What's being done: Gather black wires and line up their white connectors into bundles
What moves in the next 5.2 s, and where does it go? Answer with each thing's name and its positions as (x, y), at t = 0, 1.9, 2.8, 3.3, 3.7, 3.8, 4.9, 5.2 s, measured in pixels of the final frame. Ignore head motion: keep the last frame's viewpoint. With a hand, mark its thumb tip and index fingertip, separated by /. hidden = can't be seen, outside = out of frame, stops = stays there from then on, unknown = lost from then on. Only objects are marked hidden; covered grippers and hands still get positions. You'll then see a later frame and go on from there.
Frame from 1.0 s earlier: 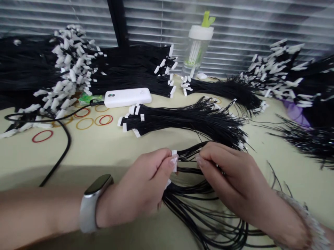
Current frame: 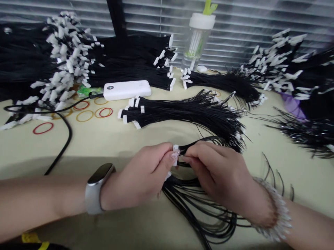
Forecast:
looped black wire harness with white connectors: (193, 189) (201, 174) (203, 176) (201, 182) (200, 184) (199, 185) (199, 196) (197, 197)
left hand: (179, 151)/(170, 167) (172, 137)/(170, 155) (174, 142)/(169, 159) (174, 141)/(168, 161) (175, 143)/(169, 164) (177, 143)/(170, 164) (181, 151)/(170, 171) (182, 152)/(171, 173)
right hand: (193, 160)/(189, 163) (192, 178)/(189, 189) unknown

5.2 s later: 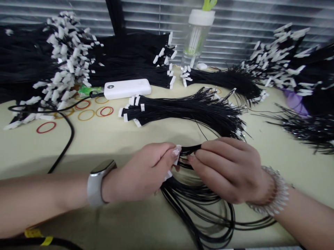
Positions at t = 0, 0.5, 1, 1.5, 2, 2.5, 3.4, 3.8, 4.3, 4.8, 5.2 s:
looped black wire harness with white connectors: (196, 191) (196, 187) (196, 168) (201, 176) (199, 169) (201, 172) (198, 180) (198, 181) (199, 183) (198, 184) (198, 189)
left hand: (182, 148)/(171, 168) (179, 144)/(171, 163) (169, 128)/(166, 148) (175, 140)/(169, 156) (174, 137)/(170, 153) (175, 138)/(169, 156) (178, 142)/(171, 161) (178, 143)/(171, 161) (180, 144)/(170, 162) (180, 146)/(169, 163) (181, 150)/(169, 167)
right hand: (198, 168)/(198, 170) (196, 155)/(198, 155) (201, 169)/(219, 182) (187, 177)/(185, 188) (204, 161)/(206, 168) unknown

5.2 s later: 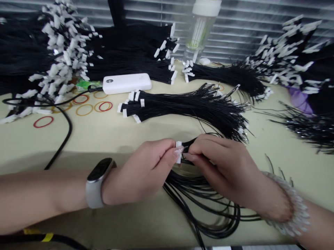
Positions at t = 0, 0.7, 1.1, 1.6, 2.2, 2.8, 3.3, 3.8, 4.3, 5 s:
looped black wire harness with white connectors: (198, 187) (196, 185) (196, 186) (195, 184) (200, 177) (198, 165) (200, 166) (200, 165) (200, 171) (197, 182)
left hand: (181, 147)/(169, 164) (182, 144)/(169, 162) (181, 146)/(169, 163) (180, 140)/(172, 159) (177, 135)/(169, 155) (171, 128)/(165, 146) (173, 131)/(168, 149) (173, 131)/(170, 149) (174, 136)/(170, 153) (177, 140)/(169, 159)
right hand: (194, 159)/(194, 162) (191, 154)/(190, 157) (191, 153)/(193, 157) (192, 151)/(192, 149) (203, 142)/(212, 130) (192, 175)/(193, 184) (195, 172)/(196, 181) unknown

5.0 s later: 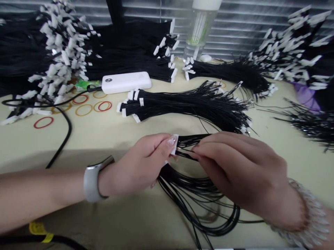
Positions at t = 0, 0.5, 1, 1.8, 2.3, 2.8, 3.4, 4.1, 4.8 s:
looped black wire harness with white connectors: (197, 184) (195, 186) (195, 190) (199, 170) (201, 171) (200, 168) (200, 173) stops
left hand: (177, 140)/(168, 160) (178, 140)/(168, 160) (180, 143)/(168, 164) (173, 128)/(168, 148) (175, 131)/(170, 150) (174, 132)/(169, 151) (175, 137)/(171, 155) stops
right hand: (203, 157)/(199, 156) (203, 160)/(199, 158) (200, 162)/(198, 163) (187, 179)/(183, 190) (192, 178)/(198, 191) (233, 125)/(229, 122) (207, 147)/(211, 151) (209, 142)/(220, 155) (211, 145)/(222, 158)

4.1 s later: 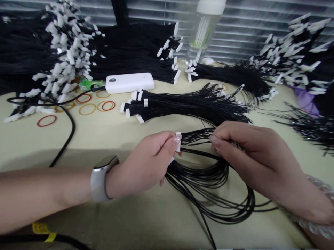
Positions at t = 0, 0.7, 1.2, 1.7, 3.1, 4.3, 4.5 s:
looped black wire harness with white connectors: (204, 175) (204, 176) (203, 175) (203, 174) (201, 186) (207, 169) (204, 169)
left hand: (180, 139)/(175, 156) (182, 138)/(174, 156) (182, 138)/(174, 156) (183, 138)/(174, 157) (185, 148)/(173, 165) (175, 129)/(172, 147) (175, 128)/(170, 147)
right hand: (214, 143)/(225, 156) (215, 147)/(226, 159) (214, 147)/(224, 160) (212, 145)/(224, 159) (201, 158)/(198, 159) (221, 184)/(253, 191) (199, 177)/(206, 187)

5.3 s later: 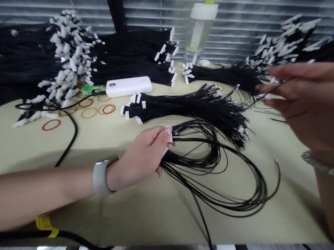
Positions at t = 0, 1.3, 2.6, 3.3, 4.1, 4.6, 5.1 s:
looped black wire harness with white connectors: (202, 165) (197, 182) (196, 185) (200, 167) (201, 164) (200, 167) (200, 171)
left hand: (173, 129)/(170, 147) (178, 139)/(172, 158) (179, 141)/(172, 160) (173, 127)/(168, 145) (174, 129)/(171, 148) (176, 133)/(170, 151) (176, 135)/(170, 153)
right hand: (292, 85)/(277, 71) (199, 156)/(194, 154) (193, 155)/(192, 157) (189, 176)/(206, 190) unknown

